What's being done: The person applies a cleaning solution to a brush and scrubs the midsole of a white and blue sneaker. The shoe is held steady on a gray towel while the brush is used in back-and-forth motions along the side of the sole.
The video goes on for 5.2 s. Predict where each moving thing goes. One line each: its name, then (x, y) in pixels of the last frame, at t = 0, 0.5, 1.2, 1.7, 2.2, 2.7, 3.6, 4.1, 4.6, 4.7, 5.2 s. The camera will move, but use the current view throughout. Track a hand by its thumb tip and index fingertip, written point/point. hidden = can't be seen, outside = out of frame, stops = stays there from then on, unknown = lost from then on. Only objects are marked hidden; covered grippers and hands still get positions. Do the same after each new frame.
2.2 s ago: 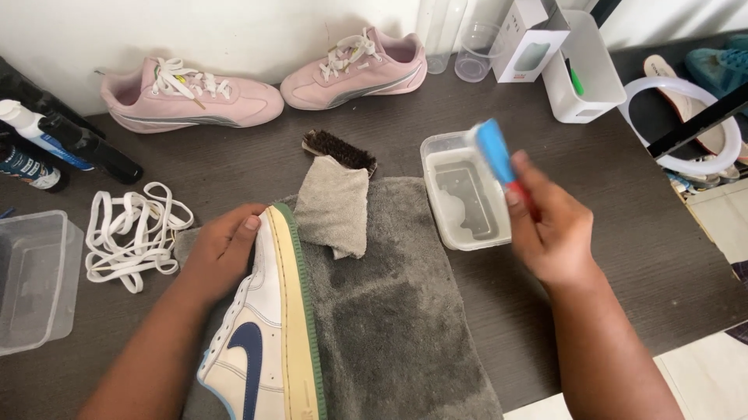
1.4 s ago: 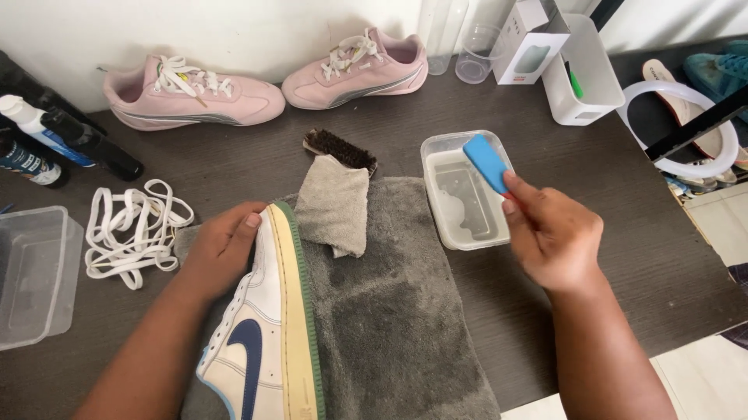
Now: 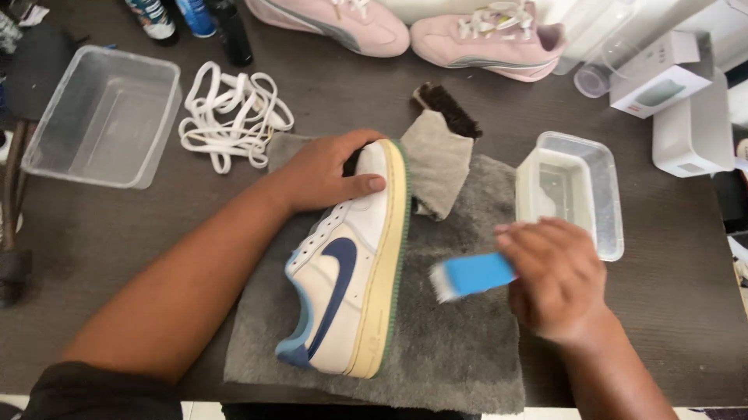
blue scrub brush: (485, 273) (402, 314) (385, 307) (378, 333) (385, 294) (382, 298) (377, 352) (369, 358) (375, 307) (380, 284) (361, 354)
right hand: (514, 260)/(502, 243) (385, 291)/(416, 279) (388, 251)/(401, 268) (348, 329)/(381, 324) (384, 241)/(393, 255) (392, 244)/(400, 258) (366, 337)/(387, 341) (340, 345)/(373, 349) (367, 259)/(378, 266) (372, 240)/(393, 244) (348, 322)/(367, 333)

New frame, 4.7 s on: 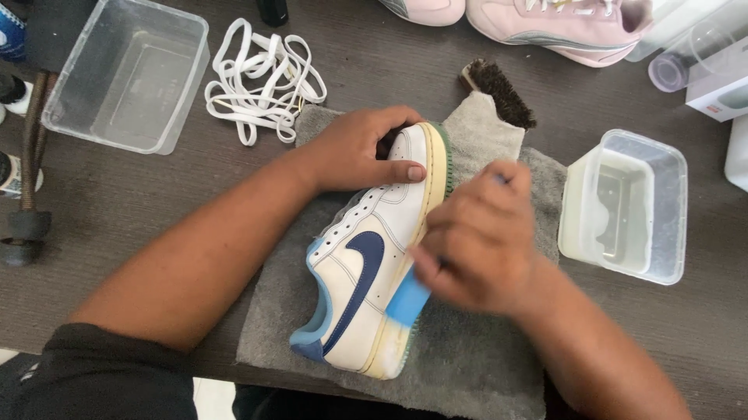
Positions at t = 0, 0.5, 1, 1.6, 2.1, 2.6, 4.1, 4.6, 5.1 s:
blue scrub brush: (414, 292) (387, 368) (389, 372) (427, 278) (433, 256) (421, 312) (429, 269) (435, 253) (416, 295)
left hand: (423, 174)/(424, 133) (423, 174)/(428, 133) (422, 174)/(427, 130) (423, 175)/(427, 125) (437, 167)/(426, 125) (424, 171)/(429, 132) (433, 168)/(426, 125) (425, 171)/(429, 130) (421, 171)/(426, 126)
right hand: (410, 241)/(433, 247) (376, 332)/(395, 344) (353, 363)/(393, 356) (431, 217)/(443, 236) (427, 213)/(450, 215) (407, 282)/(427, 272) (425, 217)/(445, 224) (430, 198)/(460, 209) (420, 244)/(434, 252)

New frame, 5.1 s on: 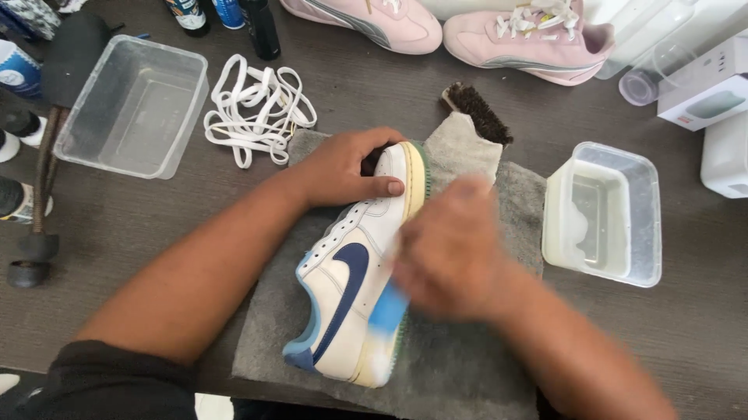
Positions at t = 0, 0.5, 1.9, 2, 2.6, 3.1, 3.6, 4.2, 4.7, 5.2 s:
blue scrub brush: (394, 301) (382, 355) (373, 379) (378, 375) (394, 308) (392, 309) (382, 332) (366, 390) (387, 362) (394, 299)
right hand: (395, 253)/(411, 261) (368, 319)/(383, 325) (337, 363)/(378, 368) (360, 353)/(380, 354) (393, 253)/(415, 269) (387, 260)/(415, 273) (381, 287)/(398, 301) (332, 382)/(378, 386) (364, 331)/(392, 340) (392, 247)/(410, 258)

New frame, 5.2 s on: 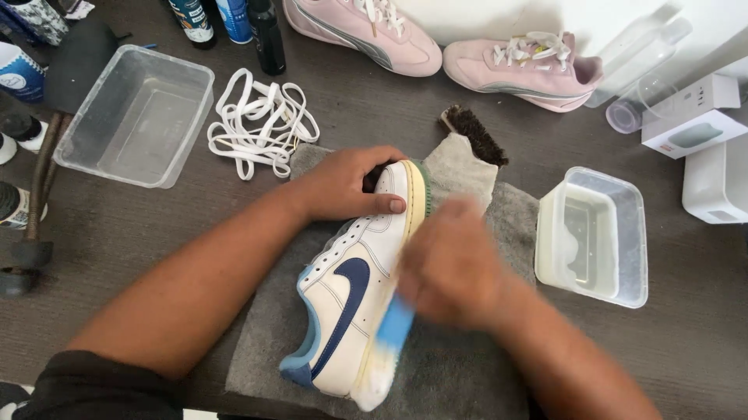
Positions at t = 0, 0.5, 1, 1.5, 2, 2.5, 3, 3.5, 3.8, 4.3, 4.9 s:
blue scrub brush: (399, 315) (415, 260) (421, 253) (391, 326) (392, 372) (403, 357) (412, 318) (425, 279) (410, 352) (412, 290) (404, 291)
right hand: (398, 264)/(413, 274) (415, 208)/(440, 224) (422, 210)/(440, 224) (411, 270)/(422, 286) (367, 339)/(389, 340) (377, 322)/(396, 328) (405, 266)/(421, 281) (421, 226)/(450, 245) (388, 313)/(410, 326) (423, 230)/(429, 238) (426, 231)/(440, 252)

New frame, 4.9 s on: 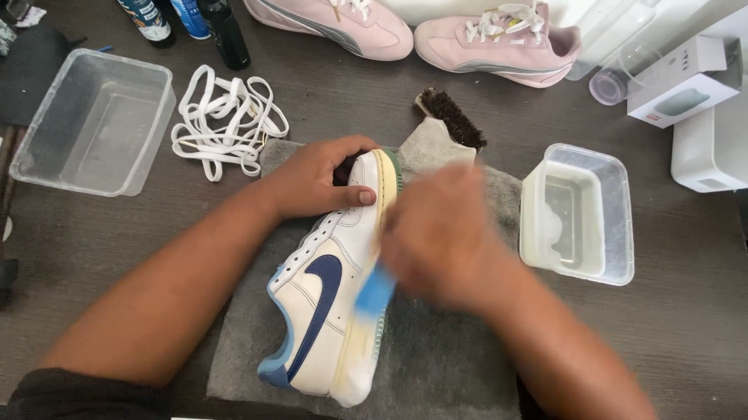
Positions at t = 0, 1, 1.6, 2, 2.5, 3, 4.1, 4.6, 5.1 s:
blue scrub brush: (380, 286) (363, 366) (387, 262) (381, 270) (382, 256) (370, 323) (381, 276) (362, 291) (353, 331)
right hand: (399, 223)/(415, 243) (333, 330)/(376, 344) (387, 209)/(414, 227) (376, 224)/(402, 234) (368, 210)/(403, 221) (361, 268)/(397, 298) (366, 234)/(395, 237) (344, 257)/(378, 253) (335, 296)/(363, 303)

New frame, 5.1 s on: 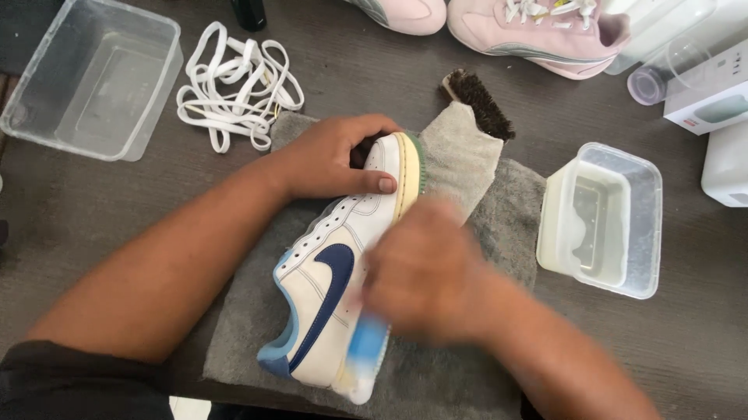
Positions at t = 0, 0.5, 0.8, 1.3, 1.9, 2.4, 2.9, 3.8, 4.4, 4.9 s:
blue scrub brush: (372, 333) (369, 366) (400, 268) (379, 318) (368, 358) (380, 302) (395, 278) (388, 314) (372, 378) (384, 324)
right hand: (356, 294)/(383, 302) (328, 337)/(366, 336) (391, 206)/(421, 226) (357, 282)/(374, 284) (330, 330)/(363, 334) (366, 260)/(393, 267) (373, 227)/(419, 240) (404, 247)/(432, 288) (327, 354)/(374, 352) (381, 261)/(398, 290)

